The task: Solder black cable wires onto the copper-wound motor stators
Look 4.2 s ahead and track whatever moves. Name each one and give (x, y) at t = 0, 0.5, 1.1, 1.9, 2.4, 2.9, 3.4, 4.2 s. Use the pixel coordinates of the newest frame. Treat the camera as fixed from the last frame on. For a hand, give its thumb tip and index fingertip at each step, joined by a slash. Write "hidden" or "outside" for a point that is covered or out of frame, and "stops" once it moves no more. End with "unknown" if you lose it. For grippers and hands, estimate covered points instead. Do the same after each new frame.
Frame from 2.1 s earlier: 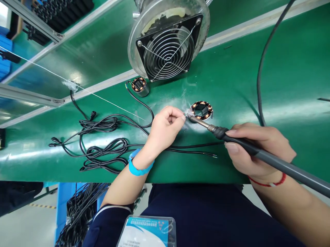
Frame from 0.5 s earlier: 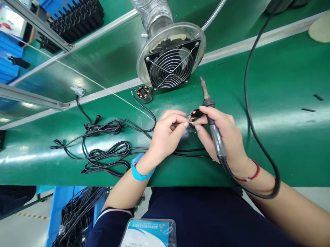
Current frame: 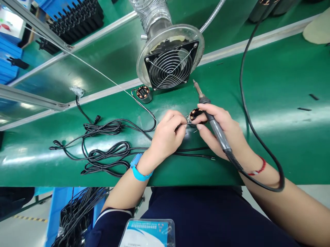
soldering iron: (214, 125) (208, 117) (249, 154) (244, 154) (239, 132) (221, 124) (215, 127) (215, 123)
copper-wound motor stator: (196, 116) (194, 117) (200, 117) (200, 117) (200, 117) (196, 118) (199, 127) (195, 127)
black cable: (104, 128) (106, 129) (112, 127) (115, 126) (112, 127) (105, 128) (107, 127) (102, 128)
thin silver solder wire: (103, 75) (100, 85) (110, 85) (116, 90) (112, 87) (100, 88) (92, 97) (92, 97)
left hand: (183, 124)/(187, 128) (182, 122)/(184, 125) (183, 122)/(188, 126) (182, 122)/(187, 126) (183, 121)/(187, 124) (183, 123)/(184, 118) (187, 123)/(184, 126) (189, 123)/(187, 129)
right hand: (199, 126)/(195, 107) (196, 117)/(192, 100) (221, 147)/(227, 141) (219, 148)/(223, 139) (212, 126)/(208, 107) (202, 122)/(195, 104) (198, 129)/(194, 110) (200, 121)/(198, 107)

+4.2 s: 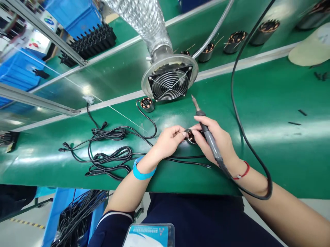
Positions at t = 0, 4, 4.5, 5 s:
soldering iron: (207, 133) hidden hidden (237, 114)
copper-wound motor stator: hidden (147, 74) (150, 75) (136, 72)
left hand: (186, 132)/(184, 137) (144, 75)/(138, 66) (144, 75)/(146, 57) (134, 71)/(137, 71)

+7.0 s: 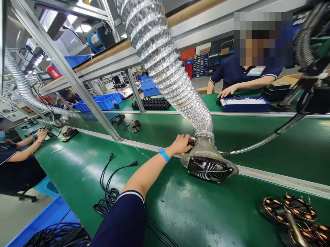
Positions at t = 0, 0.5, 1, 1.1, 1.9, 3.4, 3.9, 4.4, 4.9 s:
copper-wound motor stator: (190, 144) (191, 144) (176, 151) (186, 180) outside outside outside outside outside
left hand: (190, 145)/(189, 140) (191, 147)/(192, 144) (170, 149)/(172, 150) (176, 173)/(177, 174) (215, 209)/(213, 200) outside outside (209, 231)/(199, 231) (212, 237)/(204, 246)

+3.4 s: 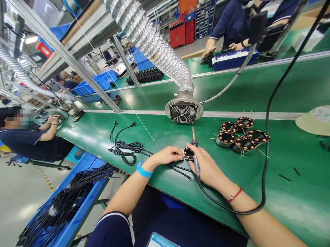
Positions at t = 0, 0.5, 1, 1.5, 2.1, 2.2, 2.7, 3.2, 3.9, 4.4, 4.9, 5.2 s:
soldering iron: (195, 155) (196, 158) (189, 155) (190, 154) (194, 155) (197, 154) (217, 159) (217, 158) (202, 157) (201, 159) (201, 164) (200, 163)
copper-wound motor stator: (189, 154) (189, 155) (183, 151) (184, 152) (187, 151) (189, 151) stops
black cable: (127, 150) (127, 150) (127, 150) (127, 150) (127, 150) (127, 150) (127, 146) stops
left hand: (184, 159)/(181, 159) (183, 144)/(178, 152) (176, 141)/(173, 145) (178, 143)/(175, 150) (176, 154)/(176, 159) (176, 160)/(178, 160) (171, 157)/(172, 159) (177, 153)/(179, 160) (186, 155)/(181, 169) (179, 147)/(177, 149) (179, 143)/(177, 145) (180, 143)/(178, 145)
right hand: (193, 160)/(186, 146) (188, 158)/(187, 146) (181, 154)/(181, 144) (180, 155)/(181, 144) (184, 155)/(185, 143) (188, 154)/(188, 141) (202, 152)/(209, 142) (198, 150)/(204, 141) (186, 153)/(192, 142) (192, 152)/(193, 139) (192, 158)/(193, 154) (192, 159)/(192, 154)

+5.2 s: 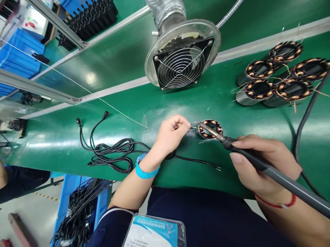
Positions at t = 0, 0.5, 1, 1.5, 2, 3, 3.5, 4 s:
soldering iron: (258, 161) (253, 161) (251, 160) (241, 147) (224, 132) (252, 179) (249, 172) (231, 150)
thin silver solder wire: (85, 89) (85, 89) (85, 89) (89, 85) (86, 70) (103, 90) (105, 95) (103, 92)
left hand: (190, 124)/(188, 129) (189, 124)/(188, 129) (190, 123)/(188, 128) (190, 124)/(189, 129) (192, 129)/(194, 134) (188, 133)/(191, 137) stops
right hand: (228, 150)/(232, 145) (225, 150)/(227, 147) (222, 150)/(225, 139) (212, 135)/(208, 114) (198, 129)/(201, 107) (224, 165)/(227, 166) (223, 159)/(227, 153) (208, 139)/(208, 118)

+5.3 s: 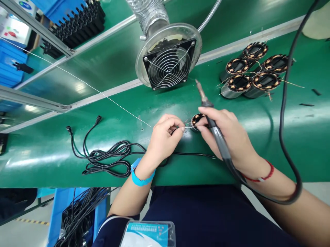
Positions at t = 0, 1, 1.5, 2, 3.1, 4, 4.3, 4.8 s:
soldering iron: (216, 130) (250, 171) (250, 170) (244, 149) (216, 131) (221, 124) (248, 96) (212, 142)
copper-wound motor stator: (199, 122) (203, 123) (203, 123) (203, 123) (202, 128) (194, 122) (154, 101) (154, 101)
copper-wound motor stator: (236, 86) (236, 86) (236, 86) (236, 86) (236, 86) (236, 86) (232, 86) (193, 130)
black cable: (108, 156) (113, 155) (113, 155) (113, 155) (110, 155) (108, 156) (94, 162) (94, 162)
thin silver solder wire: (93, 87) (108, 96) (110, 98) (108, 97) (88, 97) stops
left hand: (180, 128)/(184, 130) (183, 131)/(189, 135) (183, 131)/(189, 134) (184, 130)/(190, 134) (192, 128)/(184, 130) (179, 110)/(179, 118) (132, 91)/(139, 92) (184, 129)/(184, 134)
right hand: (199, 128)/(193, 112) (223, 160)/(226, 159) (223, 161)/(225, 158) (216, 140)/(217, 120) (201, 131)/(193, 114) (208, 118)/(201, 105) (234, 93)/(227, 81) (198, 135)/(190, 127)

